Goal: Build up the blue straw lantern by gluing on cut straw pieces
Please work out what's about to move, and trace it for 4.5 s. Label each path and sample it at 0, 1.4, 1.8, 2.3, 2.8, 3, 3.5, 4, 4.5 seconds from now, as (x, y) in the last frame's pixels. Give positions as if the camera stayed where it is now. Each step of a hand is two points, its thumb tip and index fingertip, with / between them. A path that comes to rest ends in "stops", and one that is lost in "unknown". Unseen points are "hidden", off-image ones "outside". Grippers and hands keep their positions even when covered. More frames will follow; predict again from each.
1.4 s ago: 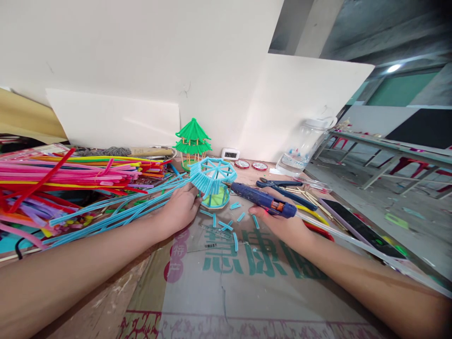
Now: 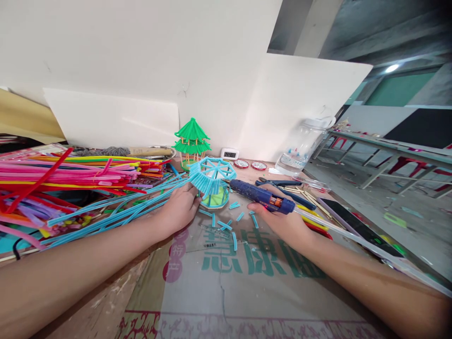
dark blue hot glue gun: (266, 198) (287, 165) (253, 154) (239, 162) stops
short blue straw piece: (234, 205) (234, 205) (234, 205) (234, 205) (234, 205) (234, 205) (232, 209) (233, 182) (228, 181)
right hand: (247, 201)/(255, 203) (270, 168)/(261, 180) (247, 163)/(247, 162) (232, 170)/(236, 173) (247, 177)/(246, 173) (247, 180)/(244, 182) (238, 207)/(235, 207) (237, 183)/(234, 187) (229, 184)/(229, 193)

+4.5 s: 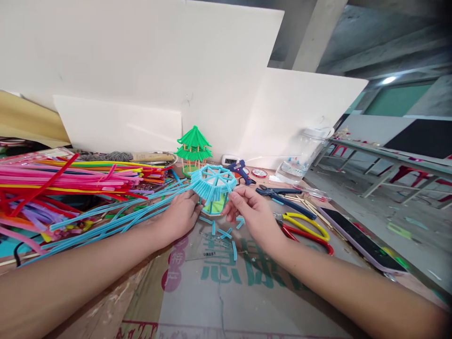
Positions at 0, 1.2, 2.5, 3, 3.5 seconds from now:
right hand: (230, 193)/(230, 202) (222, 195)/(224, 207) (225, 202)/(222, 188) (223, 204)/(222, 185) (226, 216)/(226, 207)

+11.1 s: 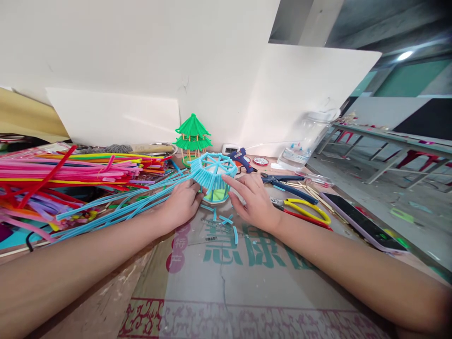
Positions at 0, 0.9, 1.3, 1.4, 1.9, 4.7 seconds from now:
right hand: (231, 193)/(221, 176) (230, 194)/(220, 179) (231, 194)/(221, 179) (231, 195)/(222, 180) (231, 194)/(219, 179) (258, 170)/(260, 143)

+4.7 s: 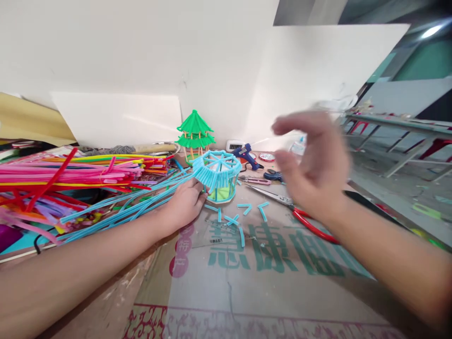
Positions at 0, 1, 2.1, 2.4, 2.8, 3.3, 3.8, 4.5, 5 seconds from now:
right hand: (265, 167)/(266, 137) (229, 194)/(227, 167) (229, 193)/(227, 176) (229, 193)/(227, 176) (231, 196)/(223, 181) (231, 194)/(229, 170) (244, 168)/(246, 171) (241, 173)/(242, 176) (251, 155)/(255, 163)

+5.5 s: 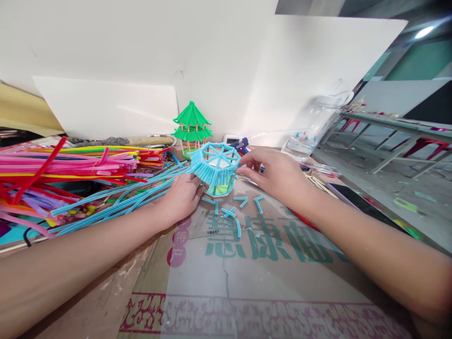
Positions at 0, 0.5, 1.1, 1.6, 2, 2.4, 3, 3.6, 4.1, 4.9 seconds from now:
right hand: (239, 169)/(240, 167) (241, 167)/(241, 169) (246, 154)/(248, 161) (239, 172)/(239, 174) (240, 172)/(241, 177) (253, 144)/(252, 164) (246, 157)/(254, 168) (241, 168)/(239, 170) (242, 171)/(239, 170) (243, 167)/(239, 160)

